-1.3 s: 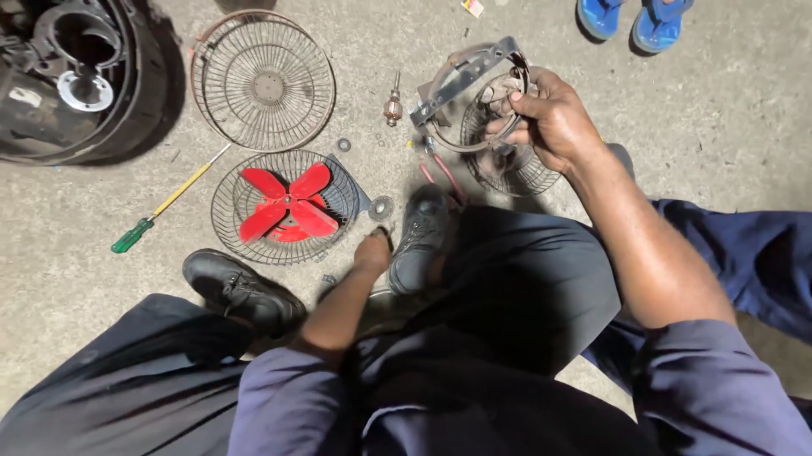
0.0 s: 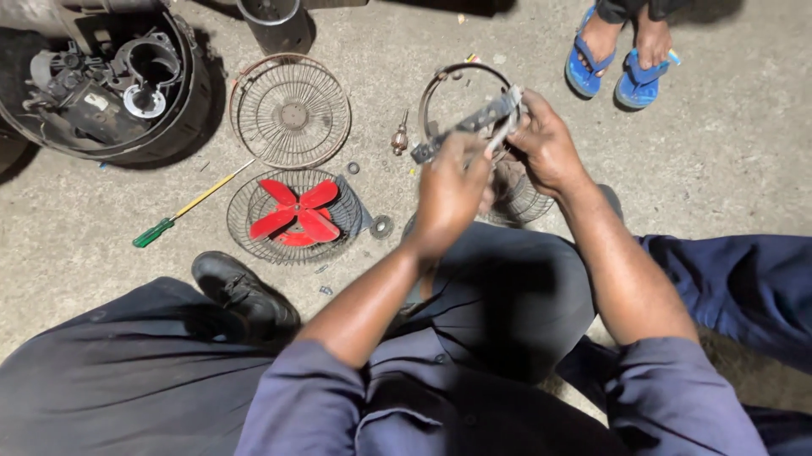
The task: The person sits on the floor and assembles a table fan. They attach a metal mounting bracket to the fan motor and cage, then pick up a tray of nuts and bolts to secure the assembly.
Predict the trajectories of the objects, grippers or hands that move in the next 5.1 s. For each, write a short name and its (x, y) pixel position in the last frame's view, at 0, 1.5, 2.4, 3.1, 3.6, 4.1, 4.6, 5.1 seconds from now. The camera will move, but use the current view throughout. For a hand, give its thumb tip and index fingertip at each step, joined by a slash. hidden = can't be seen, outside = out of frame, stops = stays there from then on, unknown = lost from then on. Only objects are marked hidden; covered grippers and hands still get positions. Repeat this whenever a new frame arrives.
metal ring mounting bracket: (467, 114) (458, 150) (448, 147) (455, 158) (456, 161) (460, 167) (472, 192) (474, 199)
small silver wrench: (501, 133) hidden hidden (415, 107) (426, 124) (441, 142) (460, 179) (461, 187)
left hand: (490, 152)/(487, 146) (442, 118)/(423, 108) (431, 122)/(412, 108) (391, 123)/(390, 106) (384, 135)/(408, 119) (437, 158)/(425, 155) (453, 186)/(430, 191) (454, 194)/(439, 206)
right hand: (508, 128)/(509, 91) (489, 128)/(473, 108) (476, 148)/(472, 114) (481, 148)/(490, 111) (479, 160)/(493, 108) (470, 190)/(484, 124) (486, 152)/(479, 176) (481, 161)/(478, 185)

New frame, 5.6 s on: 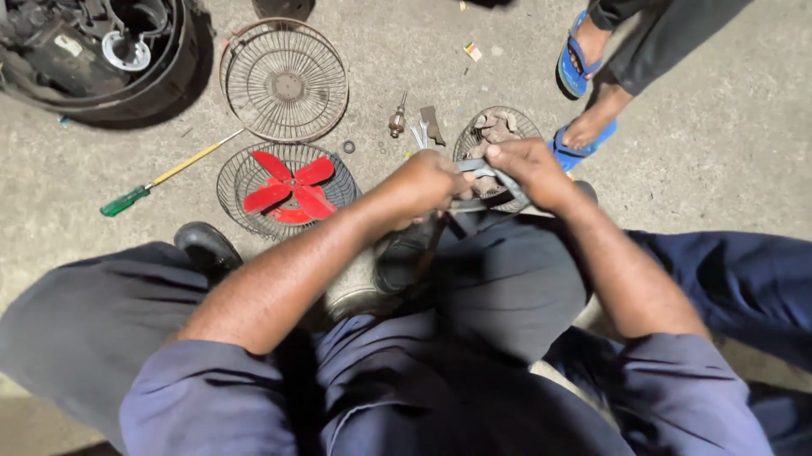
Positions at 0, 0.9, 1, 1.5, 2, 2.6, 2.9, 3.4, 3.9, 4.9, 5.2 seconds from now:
metal ring mounting bracket: (487, 190) (537, 196) (537, 195) (535, 192) (534, 189) (527, 169) (527, 170) (524, 168) (525, 170) (508, 165) (509, 164)
small silver wrench: (477, 174) (534, 184) (534, 186) (533, 186) (533, 182) (460, 183) (466, 203) (472, 191) (477, 195) (461, 181) (464, 169)
left hand: (471, 184)/(464, 201) (532, 187)/(507, 209) (532, 188)/(505, 210) (531, 190)/(507, 214) (535, 185)/(508, 196) (450, 192)/(450, 208) (464, 202)/(454, 211) (464, 202)/(456, 205) (468, 201)/(451, 180) (426, 187)/(433, 182) (432, 176)/(441, 162)
right hand: (494, 156)/(481, 165) (550, 166)/(558, 194) (551, 164)/(555, 192) (552, 162)/(552, 187) (549, 160)/(540, 178) (587, 136)/(561, 156) (586, 136)/(559, 155) (570, 141)/(546, 160) (572, 139)/(544, 155) (558, 143)/(552, 174) (556, 145)/(548, 167)

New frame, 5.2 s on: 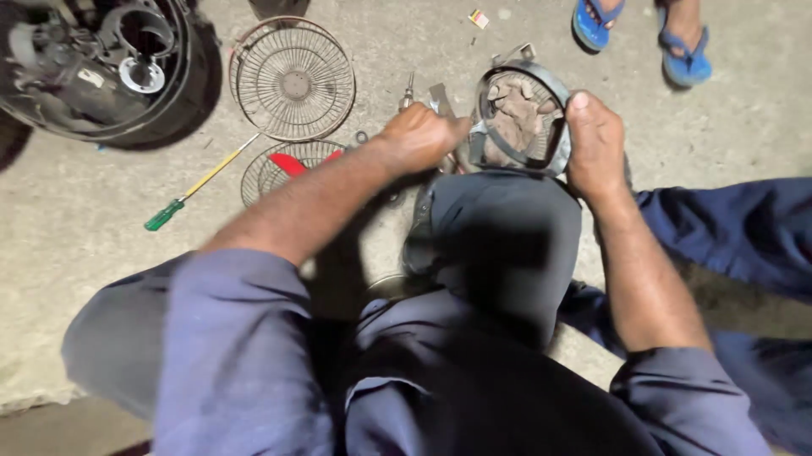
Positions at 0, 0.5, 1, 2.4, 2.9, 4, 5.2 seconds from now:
metal ring mounting bracket: (523, 117) (510, 109) (494, 126) (478, 316) (473, 285) (488, 374) (416, 232)
small silver wrench: (472, 128) (391, 225) (402, 238) stops
left hand: (440, 138)/(449, 122) (395, 233)/(384, 232) (393, 154)/(390, 160) (488, 424)/(442, 409) (446, 333)/(437, 370) outside/(447, 447) (374, 197)/(389, 236)
right hand: (575, 89)/(568, 115) (574, 60)/(544, 77) (553, 80)/(517, 98) (559, 406)/(523, 398) (569, 316)/(556, 347) (578, 424)/(544, 424) (469, 184)/(439, 222)

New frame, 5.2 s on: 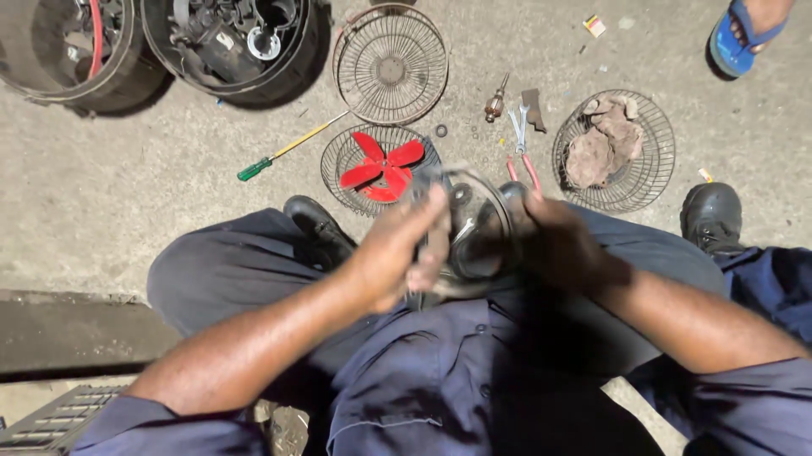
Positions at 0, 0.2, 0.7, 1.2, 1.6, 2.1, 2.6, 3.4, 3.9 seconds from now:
metal ring mounting bracket: (462, 233) (442, 180) (294, 102) (242, 94) (232, 94) (287, 125) (297, 132) (339, 112) (297, 108)
fan cage with motor and red blades: (381, 170) (381, 170) (381, 170) (383, 156) (365, 138) (383, 153) (379, 157) (388, 150) (396, 139)
left hand: (429, 191)/(435, 230) (417, 123)/(424, 162) (281, 79)/(275, 87) (227, 85)/(219, 89) (219, 81)/(209, 82) (281, 103)/(269, 94) (297, 104)/(286, 108) (301, 74)/(316, 78) (238, 69)/(259, 62)
right hand: (527, 198)/(488, 229) (499, 173)/(480, 179) (404, 216)/(399, 181) (402, 213)/(395, 204) (409, 169)/(414, 158) (463, 166)/(443, 153) (460, 164)/(441, 154) (463, 162)/(446, 150) (477, 151)/(462, 138)

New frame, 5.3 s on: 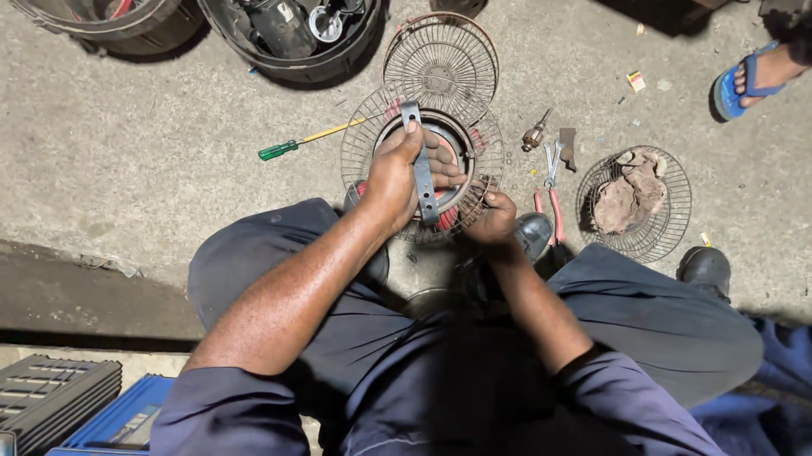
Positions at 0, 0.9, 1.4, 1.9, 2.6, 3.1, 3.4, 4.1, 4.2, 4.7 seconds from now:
metal ring mounting bracket: (428, 162) (390, 167) (402, 167) (391, 149) (411, 179) (407, 179) (406, 175) (403, 175) (402, 173) (392, 172)
fan cage with motor and red blades: (424, 162) (415, 186) (416, 192) (408, 185) (402, 200) (395, 202) (392, 201) (387, 200) (386, 201) (391, 211)
left hand: (409, 122)/(436, 142) (401, 163)/(372, 152) (399, 168)/(381, 151) (396, 168)/(367, 137) (400, 188)/(396, 149) (404, 179)/(394, 159) (403, 169)/(392, 152) (387, 175)/(405, 147) (386, 182)/(412, 156) (395, 183)/(384, 176)
right hand: (490, 197)/(455, 174) (459, 211)/(445, 200) (446, 208)/(443, 207) (423, 209)/(421, 207) (452, 234)/(459, 228) (444, 224)/(447, 225) (450, 199)/(447, 197) (443, 213)/(441, 211) (442, 222)/(440, 222) (431, 229)/(422, 227)

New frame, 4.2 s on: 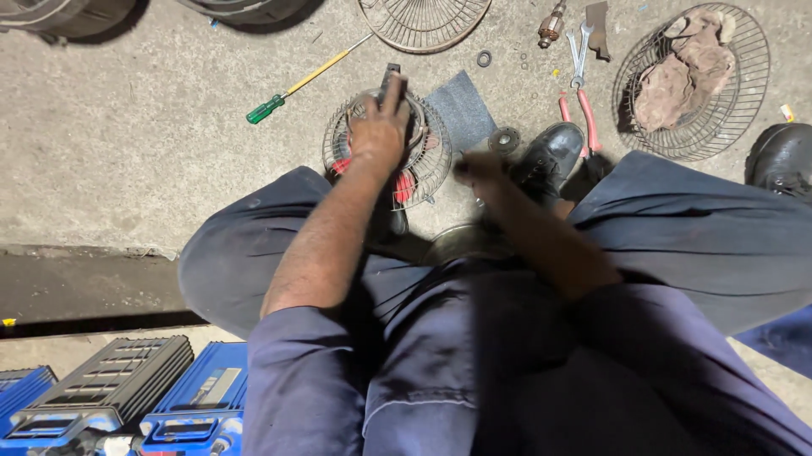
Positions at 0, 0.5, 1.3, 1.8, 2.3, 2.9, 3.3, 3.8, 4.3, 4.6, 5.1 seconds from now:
metal ring mounting bracket: (397, 114) (390, 112) (388, 107) (376, 109) (372, 113) (359, 116) (343, 89) (311, 81) (318, 88) (328, 89) (329, 87)
fan cage with motor and red blades: (387, 149) (402, 154) (414, 152) (407, 156) (402, 154) (402, 151) (395, 124) (389, 106) (395, 111) stops
left hand: (382, 129)/(405, 90) (396, 125)/(384, 118) (406, 147)/(382, 127) (403, 145)/(375, 132) (391, 127)/(379, 112) (376, 137)/(368, 121) (374, 125)/(358, 108) (342, 125)/(341, 120) (345, 131)/(341, 106) (357, 126)/(351, 88) (352, 127)/(350, 75)
right hand: (461, 153)/(460, 152) (452, 162)/(441, 162) (436, 152)/(427, 152) (428, 152)/(413, 150) (429, 143)/(411, 145) (421, 153)/(413, 149) (434, 125)/(423, 123) (422, 100)/(408, 85) (432, 104)/(424, 73) (430, 92)/(415, 68) (441, 76)/(414, 66)

